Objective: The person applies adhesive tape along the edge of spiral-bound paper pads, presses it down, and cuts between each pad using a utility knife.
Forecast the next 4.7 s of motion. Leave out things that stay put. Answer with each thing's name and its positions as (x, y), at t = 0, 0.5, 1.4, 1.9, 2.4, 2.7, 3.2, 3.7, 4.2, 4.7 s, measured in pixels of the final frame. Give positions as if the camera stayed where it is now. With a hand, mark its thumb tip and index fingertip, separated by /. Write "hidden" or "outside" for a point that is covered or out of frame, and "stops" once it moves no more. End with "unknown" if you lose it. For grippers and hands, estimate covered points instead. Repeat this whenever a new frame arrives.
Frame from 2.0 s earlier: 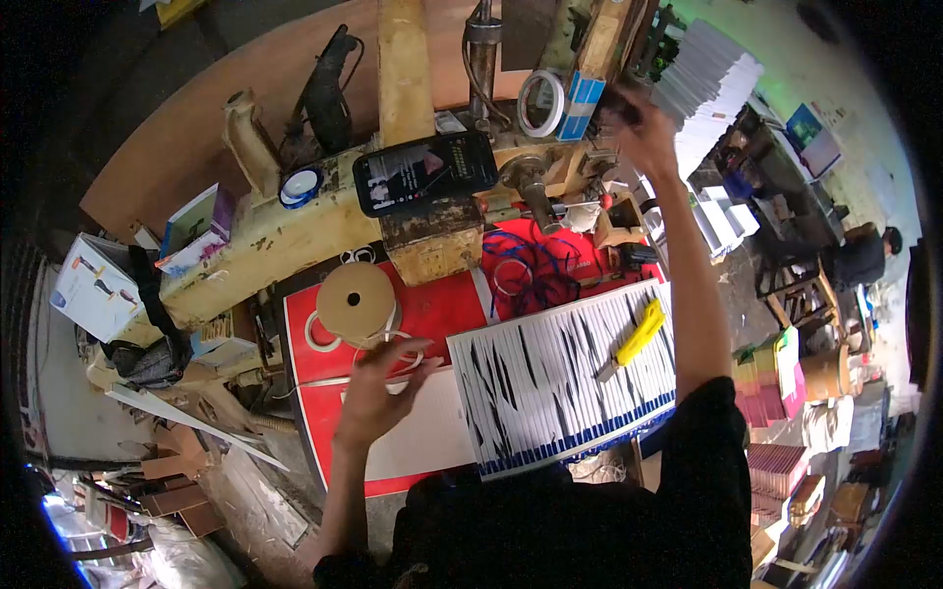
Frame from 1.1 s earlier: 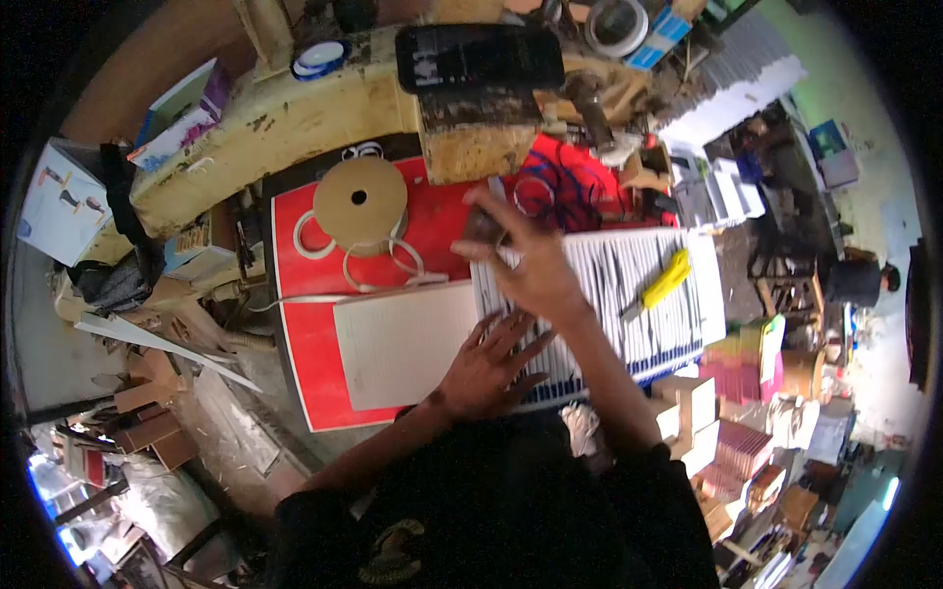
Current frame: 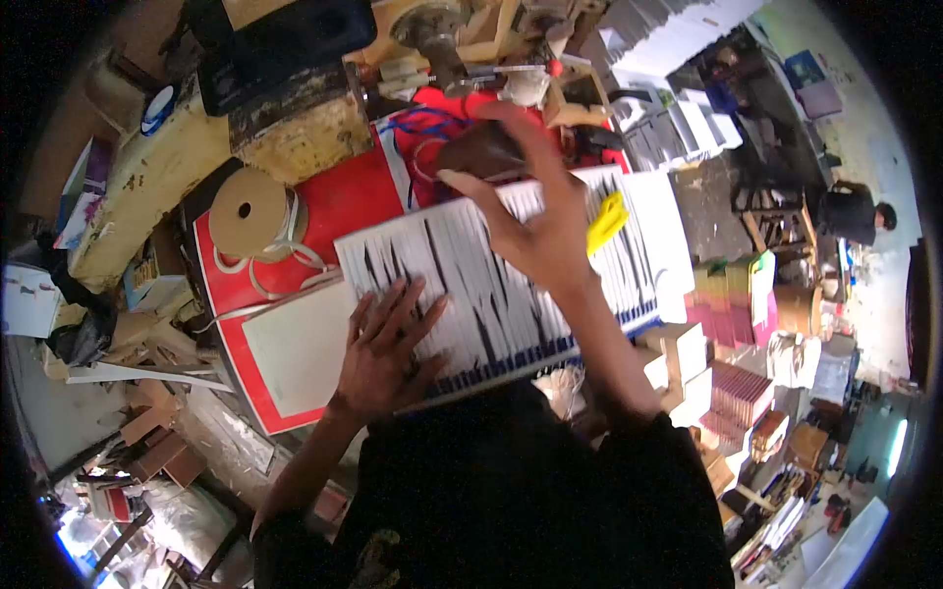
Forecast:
dark brown pressing block: (480, 153) (577, 144) (629, 154) (671, 173) (700, 323) (656, 323) (613, 353) (550, 376) (484, 390) (418, 414)
left hand: (435, 355)/(433, 300) (433, 287)/(393, 220) (437, 278)/(399, 213) (437, 279)/(401, 218) (437, 283)/(411, 223) (439, 281)/(410, 221) unknown
right hand: (461, 194)/(468, 136) (562, 170)/(585, 120) (634, 163)/(665, 127) (676, 198)/(710, 176) (729, 346)/(761, 339) (685, 344)/(717, 331) (617, 380)/(677, 370) (535, 403)/(589, 385) (469, 417)/(487, 390) (406, 442)/(409, 417)

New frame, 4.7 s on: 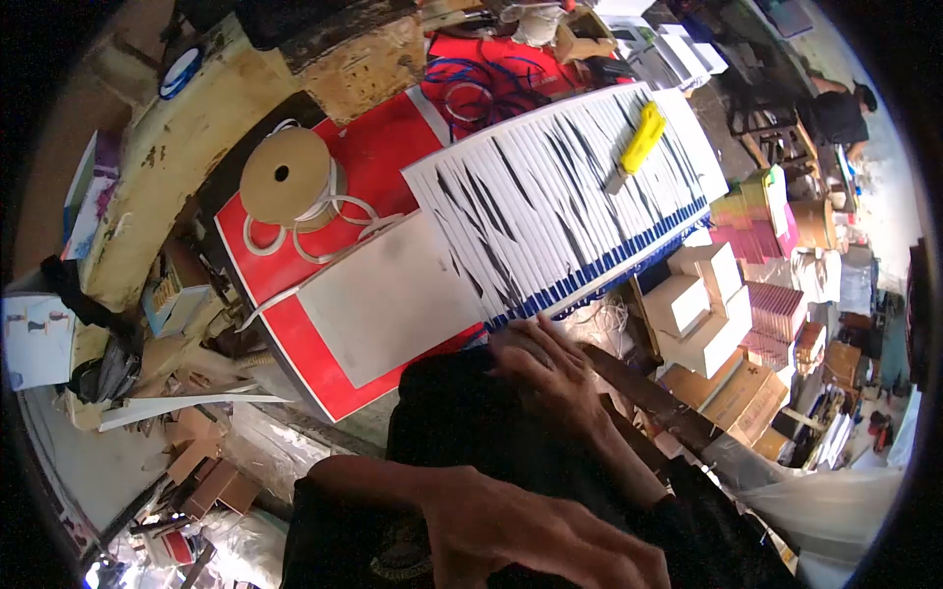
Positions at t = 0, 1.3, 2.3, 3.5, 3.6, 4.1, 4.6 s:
dark brown pressing block: (508, 349) (386, 149) hidden hidden hidden hidden hidden
yellow utility knife: (638, 146) (743, 196) (714, 242) (718, 263) (731, 266) (715, 243) (717, 239)
left hand: outside (354, 208)/(349, 168) (689, 167)/(688, 144) (684, 170)/(685, 139) stops
right hand: (519, 367)/(520, 335) (733, 211)/(728, 201) (718, 262)/(724, 230) (732, 277)/(730, 261) (736, 276)/(739, 265) (720, 258)/(723, 231) (727, 254)/(730, 234)

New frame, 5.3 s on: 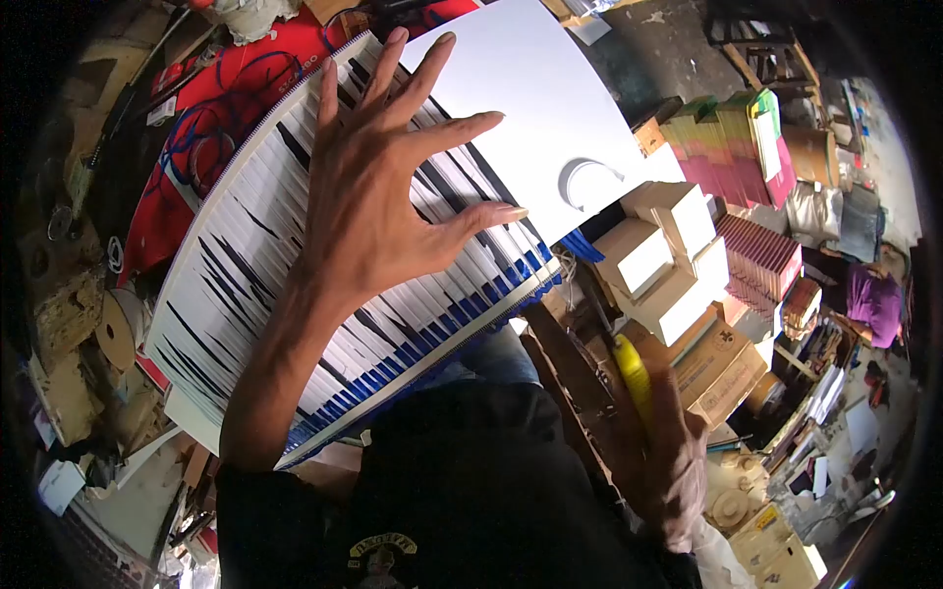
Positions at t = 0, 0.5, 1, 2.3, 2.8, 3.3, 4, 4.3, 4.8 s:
yellow utility knife: (631, 368) (568, 333) (576, 361) (559, 339) (565, 352) (587, 370) (550, 356) (586, 384) (543, 360)
left hand: (490, 214)/(493, 121) (494, 212)/(489, 121) (486, 215)/(495, 121) (499, 245)/(495, 129) (497, 235)/(494, 128) (501, 238)/(496, 127) (502, 238)/(494, 128) (474, 260)/(505, 135) (469, 241)/(502, 134)
right hand: (597, 409)/(611, 376) (567, 374)/(579, 335) (586, 395)/(594, 370) (553, 374)/(568, 339) (568, 388)/(582, 358) (575, 408)/(589, 378) (560, 393)/(570, 370) (571, 415)/(584, 386) (539, 398)/(553, 369)

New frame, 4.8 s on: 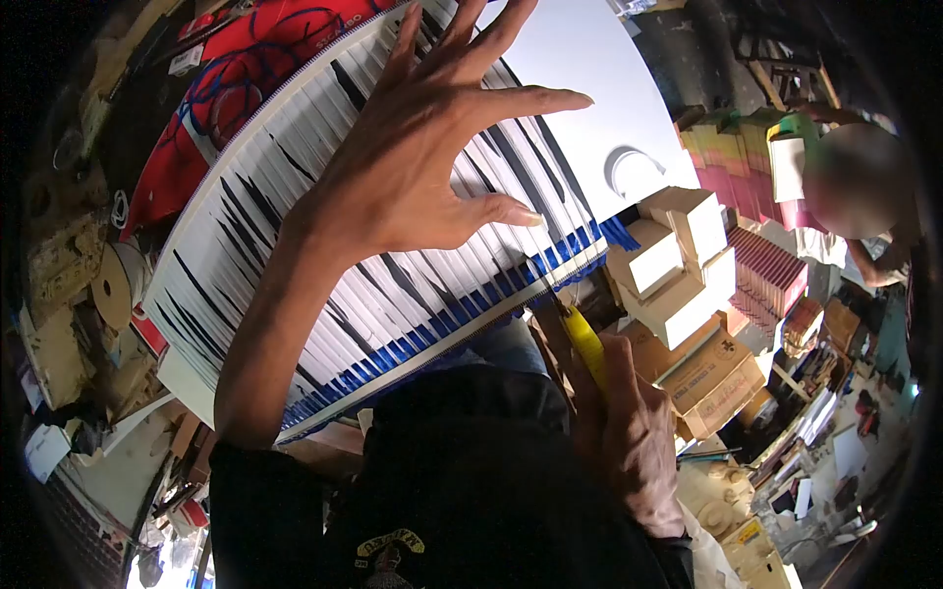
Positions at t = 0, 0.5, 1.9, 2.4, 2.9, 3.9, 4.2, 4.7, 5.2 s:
yellow utility knife: (584, 340) (583, 345) (570, 348) (577, 367) (560, 359) (559, 377) (549, 358) (550, 370) (558, 387)
right hand: (575, 381)/(594, 350) (585, 386)/(601, 360) (566, 381)/(579, 353) (574, 395)/(588, 370) (556, 388)/(567, 364) (552, 418)/(573, 383) (538, 397)/(554, 369) (546, 408)/(565, 382) (558, 417)/(574, 397)

